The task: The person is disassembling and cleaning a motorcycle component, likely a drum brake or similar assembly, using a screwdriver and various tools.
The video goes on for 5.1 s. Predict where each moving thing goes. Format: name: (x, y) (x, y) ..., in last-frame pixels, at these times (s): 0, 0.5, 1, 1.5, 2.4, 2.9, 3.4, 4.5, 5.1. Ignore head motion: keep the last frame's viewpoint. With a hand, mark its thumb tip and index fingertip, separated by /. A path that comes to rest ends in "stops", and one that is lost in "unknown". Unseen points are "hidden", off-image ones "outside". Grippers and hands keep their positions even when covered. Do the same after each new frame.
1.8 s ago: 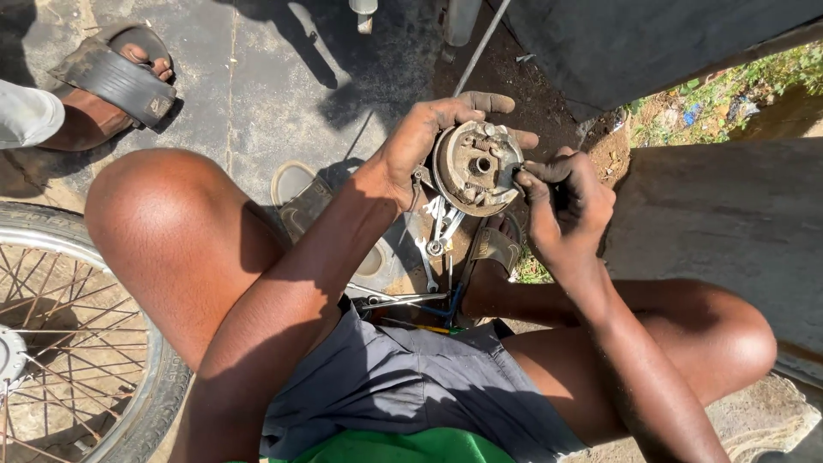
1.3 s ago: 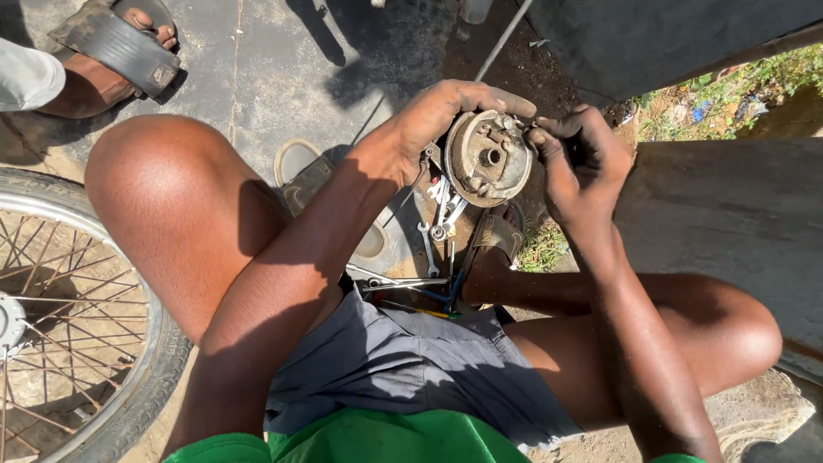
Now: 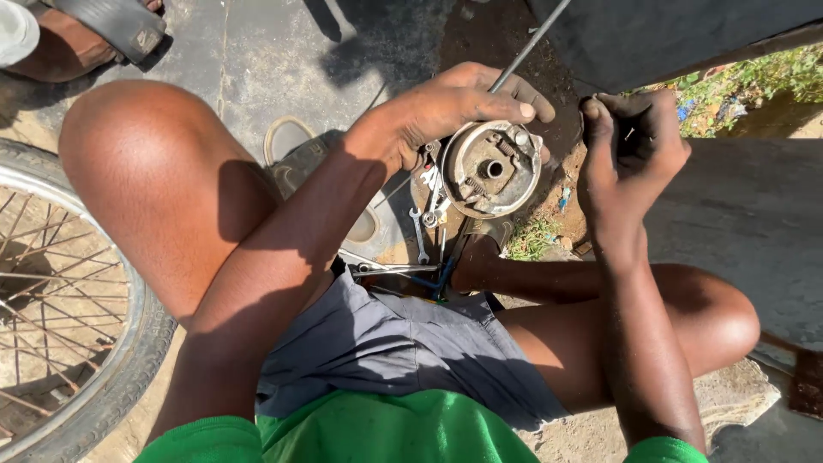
round drum brake plate with shoes and cable: (492, 168) (507, 150) (504, 157) (507, 161) (492, 160) (504, 161) (483, 154) (549, 135) (536, 127)
small dark piece of sandpaper: (597, 103) (559, 144) (547, 140) (562, 144) (548, 153) (531, 140) (526, 130) (607, 105) (602, 100)
left hand: (530, 118)/(545, 118) (520, 86)/(531, 92) (509, 91)/(523, 96) (507, 93)/(523, 96) (500, 90)/(511, 94) (508, 87)/(515, 91) (499, 77)/(503, 84) (507, 87)/(538, 76) (535, 205)/(514, 185)
right hand: (585, 119)/(602, 139) (559, 151)/(572, 154) (553, 141)/(567, 126) (565, 155)/(577, 153) (549, 150)/(558, 152) (534, 138)/(552, 133) (529, 137)/(546, 137) (606, 108)/(604, 122) (596, 99)/(596, 114)

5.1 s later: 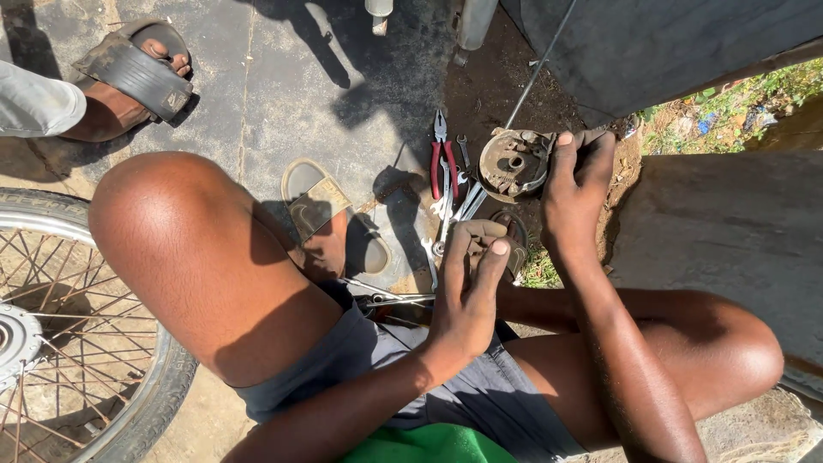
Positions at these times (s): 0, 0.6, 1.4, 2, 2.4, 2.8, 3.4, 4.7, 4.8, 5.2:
round drum brake plate with shoes and cable: (516, 165) (438, 162) (428, 195) (436, 208) (432, 208) (430, 199) (435, 195) (434, 199) (432, 181) (438, 196)
small dark piece of sandpaper: (575, 136) (519, 173) (506, 225) (475, 200) (453, 222) (459, 189) (455, 191) (451, 207) (455, 179) (463, 204)
left hand: (513, 243)/(497, 222) (389, 137)/(435, 109) (386, 146)/(432, 140) (406, 162)/(441, 137) (410, 157)/(441, 133) (408, 160)/(443, 142) (425, 156)/(458, 144) (423, 141)/(456, 136) (423, 149)/(453, 143) (431, 150)/(462, 137)
right hand: (568, 136)/(571, 149) (508, 181)/(533, 178) (508, 235)/(508, 237) (479, 211)/(486, 223) (460, 225)/(466, 227) (468, 192)/(474, 200) (460, 198)/(465, 208) (463, 209)/(466, 208) (467, 184)/(469, 187) (472, 210)/(477, 213)

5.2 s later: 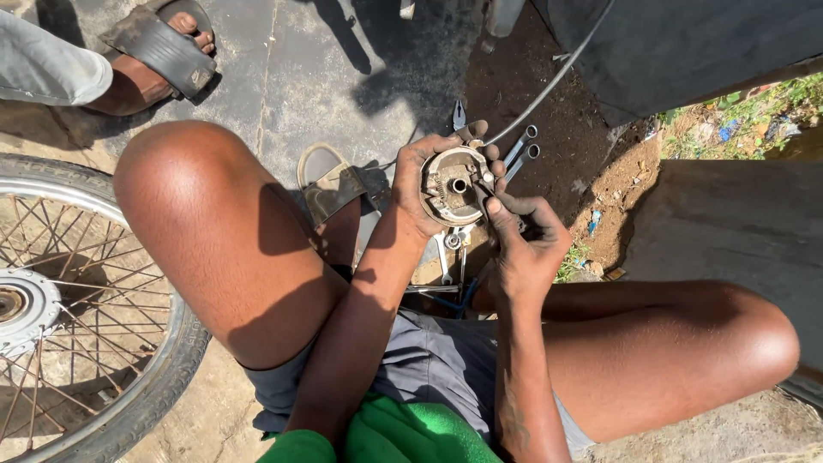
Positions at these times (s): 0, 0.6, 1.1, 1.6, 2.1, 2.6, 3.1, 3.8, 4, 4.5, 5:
round drum brake plate with shoes and cable: (457, 185) (457, 187) (452, 172) (455, 175) (450, 159) (460, 166) (475, 177) (473, 177) (474, 167) (479, 165) (476, 158)
small dark piece of sandpaper: (482, 195) (476, 189) (472, 183) (512, 199) (473, 173) (482, 178) (499, 174) (495, 190) (521, 187) (493, 187) (485, 177)
left hand: (452, 137)/(486, 125) (450, 130)/(479, 118) (448, 122)/(476, 113) (448, 129)/(479, 121) (447, 124)/(486, 110) (454, 131)/(482, 114) (468, 132)/(495, 116) (463, 130)/(493, 116) (464, 126)/(498, 112) (470, 128)/(502, 112) (463, 110)/(484, 93)
right hand: (492, 202)/(497, 205) (488, 195)/(491, 201) (482, 187)/(487, 195) (518, 206)/(526, 214) (485, 178)/(495, 195) (493, 186)/(495, 202) (511, 180)/(513, 193) (506, 194)/(512, 206) (523, 197)/(529, 209) (504, 196)/(511, 209) (498, 187)/(502, 199)

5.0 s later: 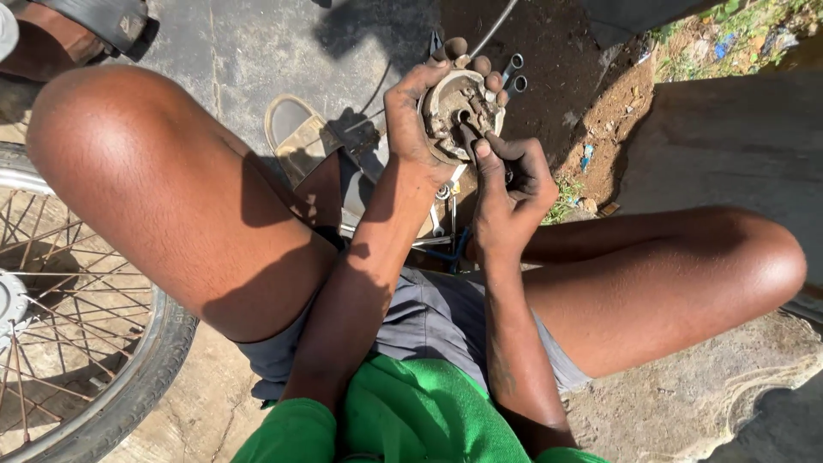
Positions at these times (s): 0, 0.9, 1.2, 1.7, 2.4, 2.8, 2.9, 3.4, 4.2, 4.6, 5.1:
round drum brake plate with shoes and cable: (460, 116) (469, 117) (481, 129) (469, 126) (482, 147) (477, 144) (477, 153) (459, 147) (467, 165) (467, 180) (468, 181)
small dark piece of sandpaper: (471, 135) (481, 138) (511, 121) (589, 152) (642, 167) (473, 234) (455, 219) (502, 227) (541, 182) (466, 246) (576, 172)
left hand: (442, 63)/(463, 41) (439, 80)/(446, 59) (455, 87)/(474, 66) (445, 74)/(474, 60) (433, 91)/(475, 62) (431, 86)/(465, 75) (433, 94)/(461, 89) (413, 99)/(446, 86) (443, 113)/(465, 121) (432, 112)/(466, 119) (428, 112)/(471, 118)
right hand: (485, 145)/(491, 158) (493, 143)/(495, 155) (522, 121)/(527, 143) (597, 163)/(595, 176) (657, 171)/(645, 169) (496, 234)/(518, 231) (472, 220)/(491, 219) (509, 224)/(530, 222) (553, 196)/(571, 195) (476, 239)/(509, 229) (583, 172)/(606, 185)

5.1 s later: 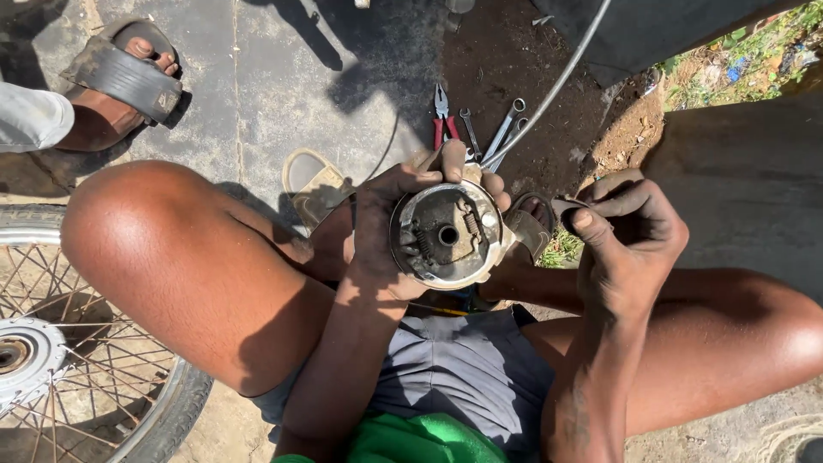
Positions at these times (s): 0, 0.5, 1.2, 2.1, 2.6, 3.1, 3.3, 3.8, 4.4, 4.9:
round drum brake plate with shoes and cable: (447, 234) (498, 280) (458, 156) (486, 156) (490, 162) (495, 164) (487, 160) (484, 176) (468, 162) (464, 166)
small dark piece of sandpaper: (567, 210) (688, 188) (552, 180) (504, 168) hidden hidden hidden (486, 187) (486, 167) (479, 165)
left hand: (404, 166)/(447, 171) (466, 243)/(492, 247) (449, 135)/(455, 119) (469, 149)/(490, 129) (501, 172)/(488, 146) (488, 158)/(493, 144) (490, 145)/(484, 143) (479, 139)/(473, 142) (455, 133)/(463, 120) (450, 135)/(465, 140)
right hand: (574, 212)/(600, 223) (704, 192)/(699, 214) (557, 182)/(551, 167) (500, 159)/(502, 184) (503, 146)/(505, 164) (499, 162)/(499, 170) (498, 150)/(499, 152) (481, 184)/(480, 169) (494, 168)/(488, 197) (479, 164)/(487, 147)

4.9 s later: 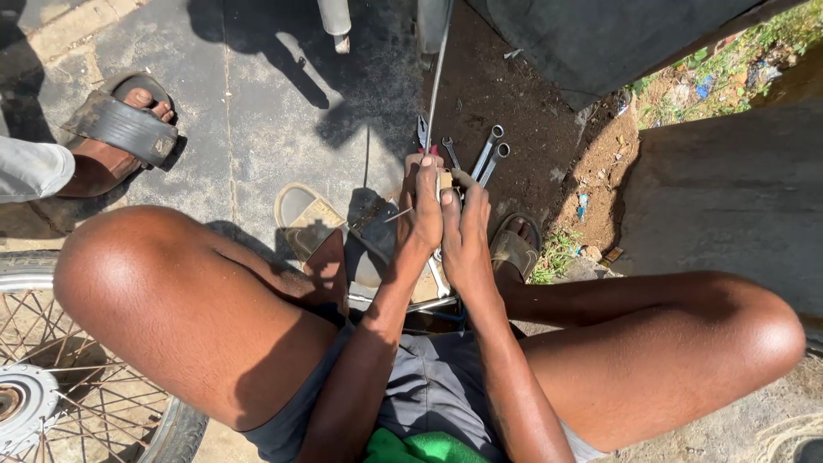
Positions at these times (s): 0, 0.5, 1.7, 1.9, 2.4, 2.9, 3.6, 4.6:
round drum brake plate with shoes and cable: (440, 190) (441, 186) (435, 178) (433, 178) (441, 178) (443, 177) (462, 192) (454, 196)
small dark piece of sandpaper: (453, 189) hidden (452, 193) (484, 181) (500, 195) (452, 198) (503, 194) hidden
left hand: (423, 162)/(439, 166) (455, 164)/(434, 156) (422, 151)/(429, 158) (414, 152)/(422, 142) (422, 146)/(437, 151) (428, 147)/(436, 153) (472, 173)/(463, 155) (446, 169)/(450, 177)
right hand: (452, 188)/(459, 172) (461, 175)/(462, 143) (453, 197)/(442, 197) (484, 183)/(482, 189) (504, 194)/(504, 201) (452, 197)/(464, 216) (512, 189)/(516, 220) (471, 189)/(467, 158)

